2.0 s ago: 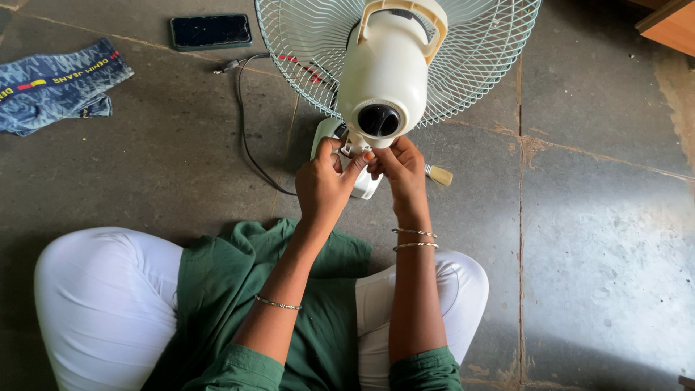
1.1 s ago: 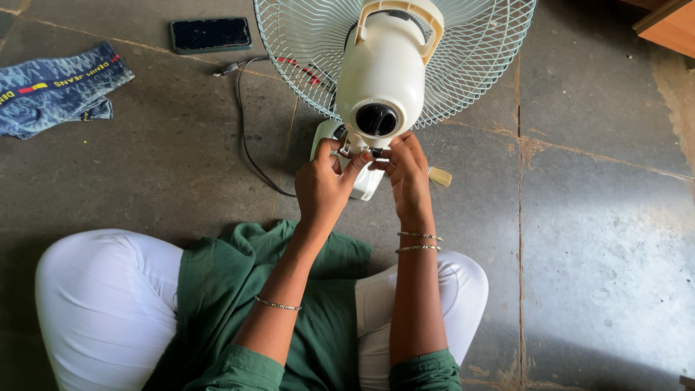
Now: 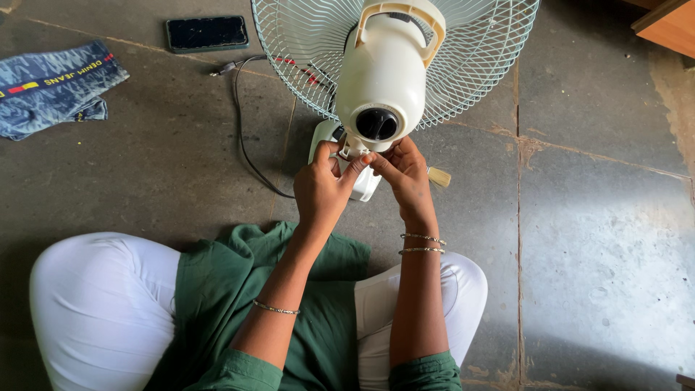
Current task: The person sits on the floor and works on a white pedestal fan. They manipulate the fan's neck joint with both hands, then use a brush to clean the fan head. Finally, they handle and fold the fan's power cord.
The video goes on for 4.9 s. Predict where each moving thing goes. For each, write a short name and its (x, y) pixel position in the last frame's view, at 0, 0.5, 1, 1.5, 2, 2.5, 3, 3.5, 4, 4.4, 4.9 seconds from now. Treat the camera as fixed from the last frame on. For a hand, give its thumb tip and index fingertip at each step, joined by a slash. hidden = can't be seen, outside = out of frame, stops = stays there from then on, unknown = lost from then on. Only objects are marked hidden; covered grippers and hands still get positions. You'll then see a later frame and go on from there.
right hand: (372, 155)/(377, 140) (376, 149)/(375, 147) (381, 139)/(375, 150) (384, 140)/(373, 154) (394, 144)/(381, 153) (377, 159)/(379, 143) (377, 158)/(380, 142) (376, 162)/(377, 146) (374, 160)/(378, 150) (384, 142)/(376, 149) (387, 137)/(375, 150)

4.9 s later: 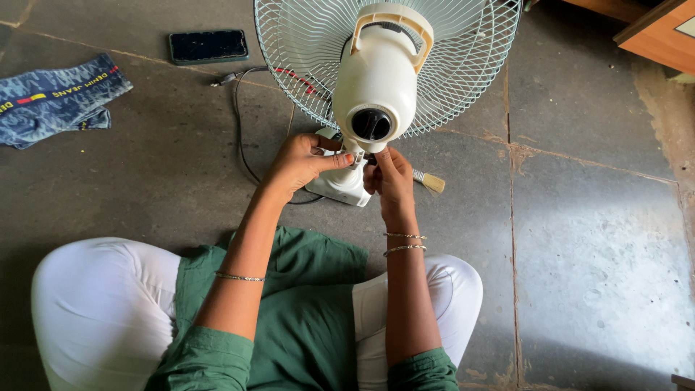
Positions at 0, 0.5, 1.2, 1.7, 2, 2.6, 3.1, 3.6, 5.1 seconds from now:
right hand: (380, 141)/(369, 154) (375, 140)/(366, 152) (367, 152)/(370, 151) (374, 143)/(367, 152) (363, 157)/(370, 145) (362, 157)/(367, 147) (363, 159)/(371, 154) (366, 152)/(367, 155) (370, 156)/(372, 150)

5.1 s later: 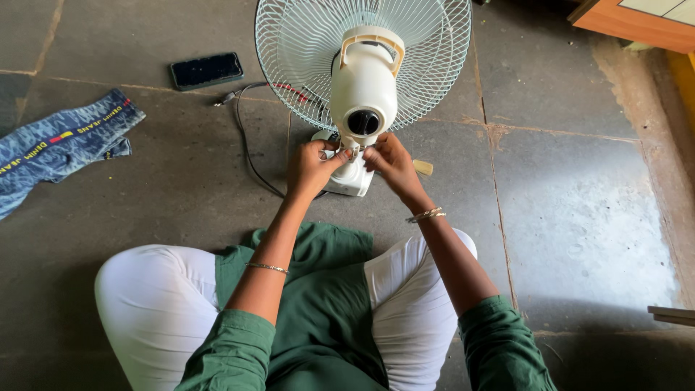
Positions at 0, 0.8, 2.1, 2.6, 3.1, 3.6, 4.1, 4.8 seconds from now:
white pedestal fan: (365, 83) (363, 86) (362, 85) (354, 84) (351, 77) (351, 80) stops
red-handled paintbrush: (417, 165) (417, 165) (417, 165) (417, 165) (417, 165) (398, 152) (463, 129) (318, 82)
left hand: (350, 153)/(339, 151) (350, 154)/(336, 153) (349, 153)/(334, 153) (343, 154)/(330, 154) (341, 152)/(326, 142) (348, 152)/(332, 133) (326, 146)/(316, 119) (354, 76)/(337, 39)
right hand: (368, 151)/(369, 145) (377, 140)/(372, 153) (363, 163)/(366, 148) (401, 149)/(398, 147) (381, 159)/(381, 139) (389, 170)/(393, 162) (464, 145)/(474, 137) (382, 137)/(383, 125)

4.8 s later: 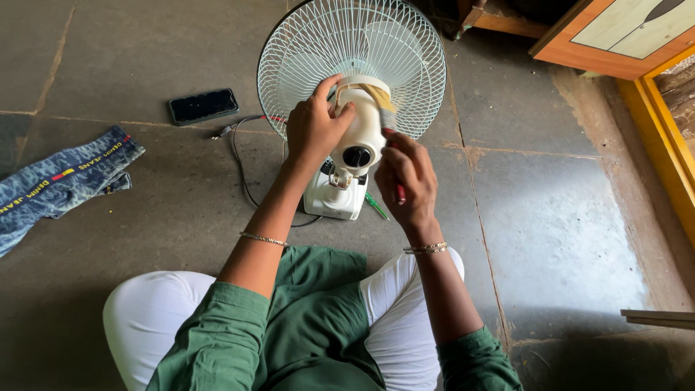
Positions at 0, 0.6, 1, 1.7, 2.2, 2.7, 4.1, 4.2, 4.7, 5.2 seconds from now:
red-handled paintbrush: (391, 139) (364, 109) (335, 109) (313, 112) (329, 123) (337, 116) (379, 126) (390, 123) (392, 132) (397, 124)
left hand: (355, 106)/(338, 74) (347, 104)/(335, 83) (336, 109)/(334, 97) (328, 119)/(331, 103) (328, 120)/(331, 104) (326, 123)/(327, 107) (362, 102)/(331, 68) stops
right hand: (385, 160)/(387, 150) (373, 151)/(374, 145) (365, 155)/(364, 147) (366, 156)/(361, 145) (373, 148)/(370, 141) (374, 134)/(365, 122) (377, 143)/(379, 139) (389, 137)/(391, 131) (388, 141)/(391, 137) (399, 133)/(402, 126)

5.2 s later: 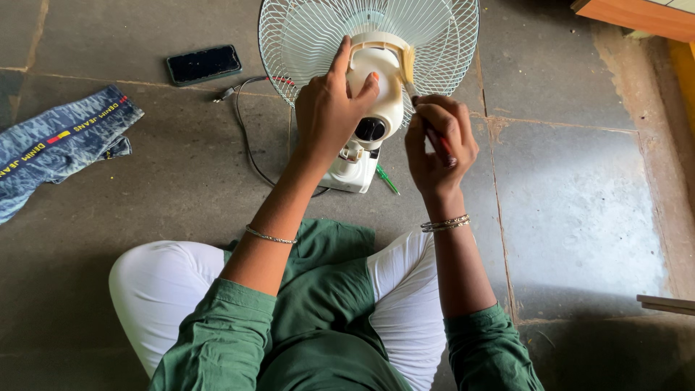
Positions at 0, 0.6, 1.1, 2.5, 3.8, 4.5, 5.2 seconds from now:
red-handled paintbrush: (421, 110) (457, 105) (461, 107) (390, 182) (210, 209) stops
left hand: (374, 79)/(345, 40) (374, 76)/(344, 39) (372, 75)/(342, 40) (276, 146)/(264, 137) (260, 189)/(259, 165) (307, 181)/(305, 175) (309, 194)/(308, 187)
right hand: (419, 115)/(423, 108) (460, 103)/(466, 99) (460, 94)/(463, 89) (380, 165)/(382, 170) (325, 199)/(321, 197) (338, 164)/(346, 154) (347, 158)/(349, 151)

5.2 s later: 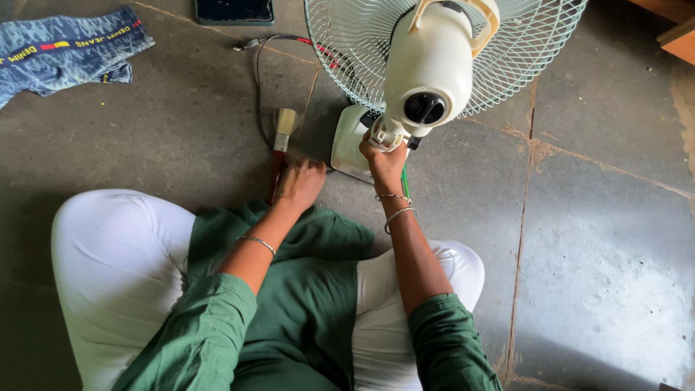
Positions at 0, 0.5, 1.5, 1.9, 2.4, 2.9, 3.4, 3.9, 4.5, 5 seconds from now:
white pedestal fan: (430, 61) (441, 61) (441, 57) (442, 58) (450, 64) (447, 70) stops
black power cord with red tape: (258, 109) (206, 111) (163, 123) (162, 120) (132, 140) (104, 144) (95, 148) (171, 104) (186, 102) (187, 95)
left hand: (314, 176)/(314, 168) (245, 146)/(245, 150) (321, 140)/(328, 117) (329, 132)/(333, 122) (265, 140)/(270, 126) (245, 148)/(235, 148) (312, 140)/(308, 147) (347, 201)/(341, 199) (305, 143)/(324, 143) (293, 140)/(300, 133)
right hand: (363, 144)/(368, 137) (368, 147)/(374, 137) (367, 145)/(375, 132) (368, 145)/(380, 129) (370, 145)/(382, 131) (371, 153)/(378, 143) (382, 168)/(395, 154) (358, 169)/(339, 160) (331, 192)/(325, 196) (323, 190)/(319, 179)

